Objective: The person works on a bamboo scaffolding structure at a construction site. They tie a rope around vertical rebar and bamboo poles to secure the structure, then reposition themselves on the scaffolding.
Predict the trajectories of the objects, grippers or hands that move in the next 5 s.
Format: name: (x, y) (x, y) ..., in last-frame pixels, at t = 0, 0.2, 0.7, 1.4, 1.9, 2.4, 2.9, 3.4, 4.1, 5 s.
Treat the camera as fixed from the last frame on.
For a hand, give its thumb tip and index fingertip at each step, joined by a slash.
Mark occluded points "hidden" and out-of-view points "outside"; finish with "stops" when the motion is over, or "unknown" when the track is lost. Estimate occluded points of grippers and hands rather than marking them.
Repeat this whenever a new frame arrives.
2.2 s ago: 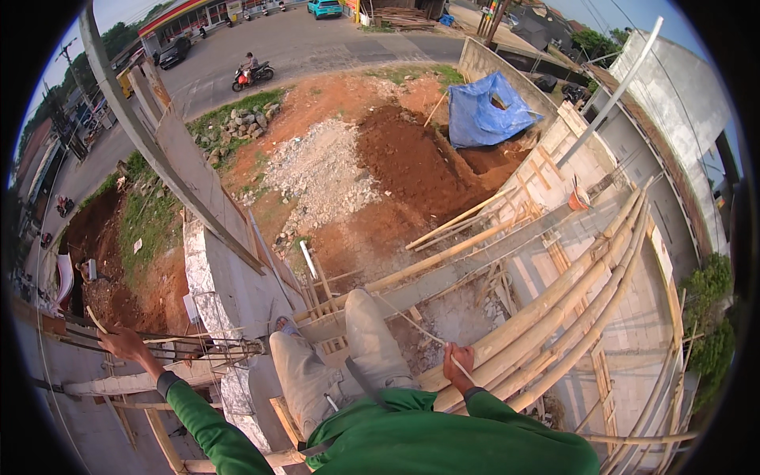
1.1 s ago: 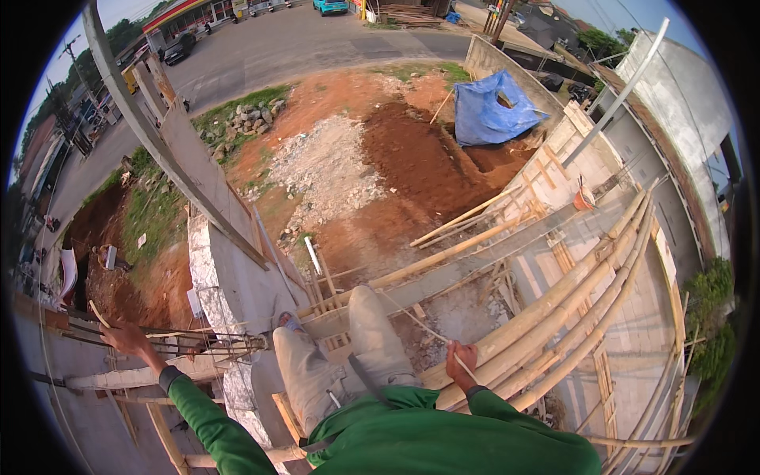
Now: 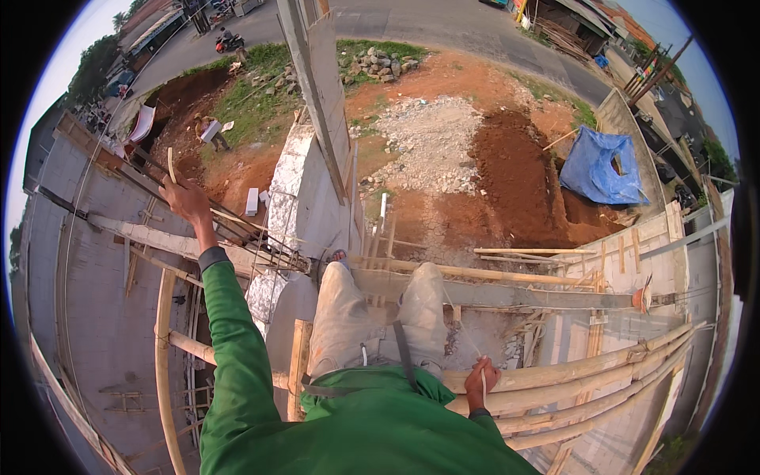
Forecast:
cream-white rope: (474, 347) (464, 348) (455, 342) (454, 341) (455, 343) (453, 344) (461, 345) (462, 345) (463, 345) (476, 353)

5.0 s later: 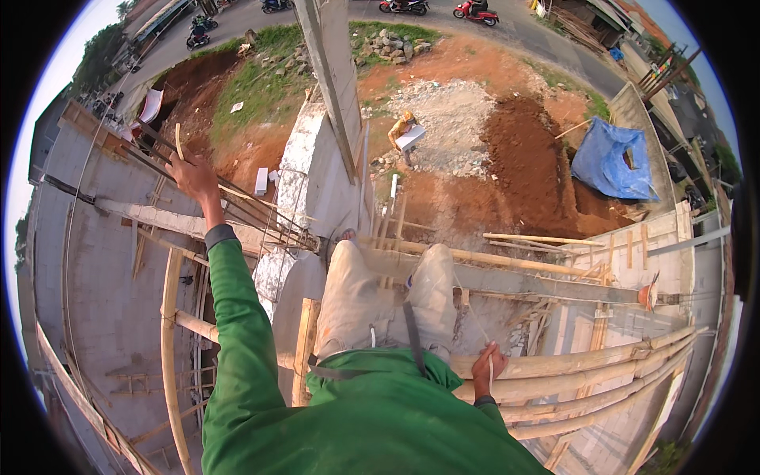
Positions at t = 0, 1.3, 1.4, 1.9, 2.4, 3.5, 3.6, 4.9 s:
cream-white rope: (486, 337) (454, 269) (442, 262) (242, 165) (305, 170) (327, 269) (325, 266) (324, 256)
left hand: (185, 149)/(178, 152) (191, 163)/(194, 179) (188, 150)/(198, 167) (170, 61)/(172, 71) (421, 150)/(400, 157) (377, 283)/(375, 286) (376, 282)/(373, 285) (370, 265)/(370, 275)
right hand: (492, 344)/(486, 349) (491, 254)/(480, 257) (478, 245)/(467, 249) (492, 271)/(480, 275) (476, 232)/(467, 226) (389, 291)/(390, 292) (389, 289)/(391, 291) (392, 281)/(396, 293)

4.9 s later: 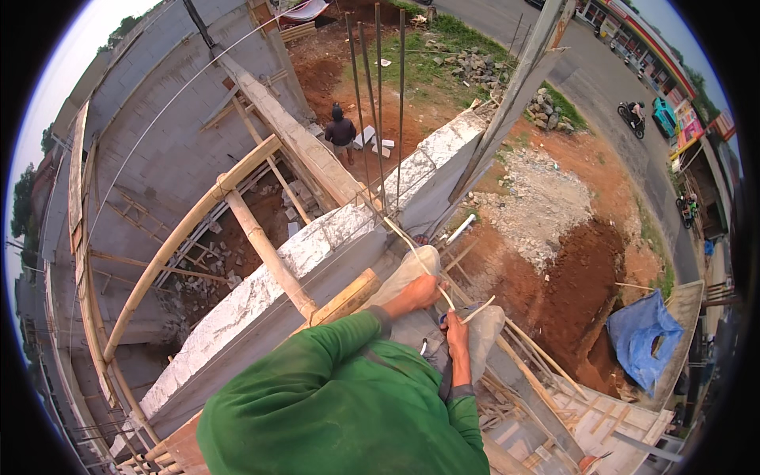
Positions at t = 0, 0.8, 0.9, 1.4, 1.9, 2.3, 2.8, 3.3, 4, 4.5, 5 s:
left hand: (446, 284)/(437, 291) (445, 284)/(434, 293) (445, 284)/(434, 293) (445, 283)/(435, 291) (446, 284)/(436, 292) (448, 283)/(438, 292) (448, 283)/(437, 294) (449, 283)/(439, 292) (448, 270)/(436, 277) (358, 187)/(360, 202) (391, 223)/(391, 236)
right hand: (449, 309)/(443, 321) (453, 309)/(445, 321) (453, 309)/(445, 321) (453, 308)/(445, 320) (455, 308)/(447, 320) (457, 306)/(449, 320) (459, 307)/(449, 320) (460, 307)/(448, 320) (458, 311)/(448, 322) (466, 291)/(466, 296) (395, 242)/(397, 224)

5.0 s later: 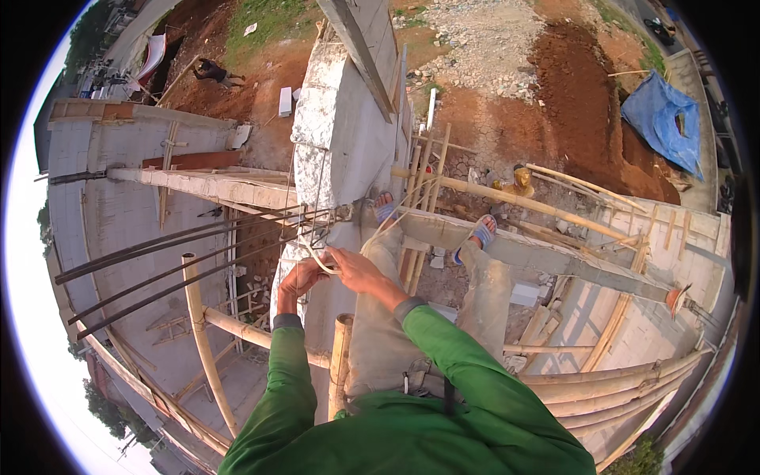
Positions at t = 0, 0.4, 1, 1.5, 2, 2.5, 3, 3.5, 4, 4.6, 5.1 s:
cream-white rope: (356, 249) (402, 251) (405, 289) (413, 269) (412, 277) (395, 288) (408, 300) (427, 287) (427, 287) (438, 284) (441, 275)
left hand: (324, 254)/(336, 257) (270, 251)/(287, 250) (420, 304)/(422, 294) (422, 277)/(427, 279) (411, 285)/(408, 301) (365, 275)/(384, 300) (386, 277)/(395, 289) (417, 281)/(434, 288) (424, 289)/(437, 291) (448, 302)/(450, 296) (449, 289)/(443, 285)
right hand: (340, 271)/(330, 250) (409, 264)/(414, 266) (406, 313)/(410, 297) (417, 297)/(419, 283) (410, 300)/(421, 288) (412, 301)/(425, 294) (412, 309)/(422, 300) (418, 296)/(430, 293) (418, 299)/(427, 291) (424, 290)/(424, 278) (425, 292)/(424, 283)

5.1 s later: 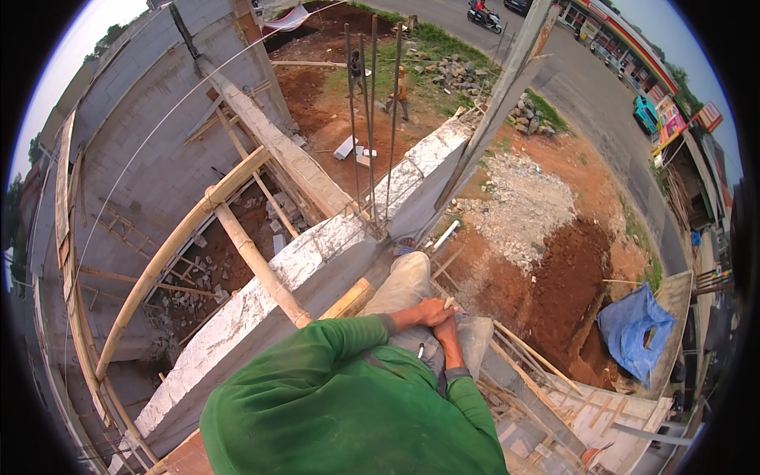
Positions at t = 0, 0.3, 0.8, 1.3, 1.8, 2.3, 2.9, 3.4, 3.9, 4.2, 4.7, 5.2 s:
cream-white rope: (449, 304) (447, 307) (446, 305) (445, 303) (445, 302) (442, 301) (432, 303) (425, 302) (426, 301) stops
left hand: (454, 312)/(445, 314) (453, 311)/(444, 315) (452, 310)/(444, 314) (452, 310)/(446, 313) (451, 308)/(447, 312) (448, 308)/(443, 312) (373, 123)/(337, 107) (355, 33)/(359, 41) (348, 32)/(342, 52) (352, 33)/(345, 57) (354, 34)/(344, 58) (360, 37)/(353, 62)

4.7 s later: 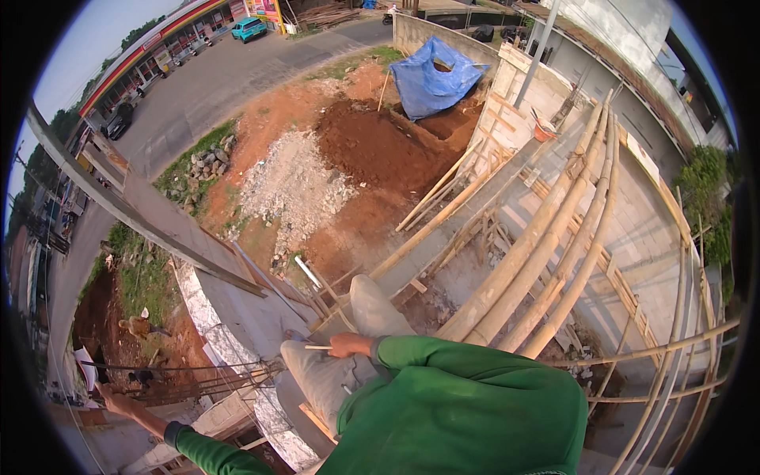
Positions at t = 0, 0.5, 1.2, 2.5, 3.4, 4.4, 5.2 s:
cream-white rope: (328, 347) (330, 344) (329, 334) (326, 331) (329, 332) (269, 302) (323, 423)
left hand: (95, 382)/(113, 395) (97, 383)/(115, 392) (99, 377)/(114, 383) (99, 372)/(117, 379) (99, 374)/(115, 381) (287, 330)/(334, 325) (288, 414)/(282, 399)
right hand: (328, 355)/(338, 351) (331, 353)/(343, 348) (334, 346)/(347, 337) (332, 342)/(348, 336) (331, 343)/(347, 335) (274, 298)/(262, 314) (316, 393)/(322, 395)

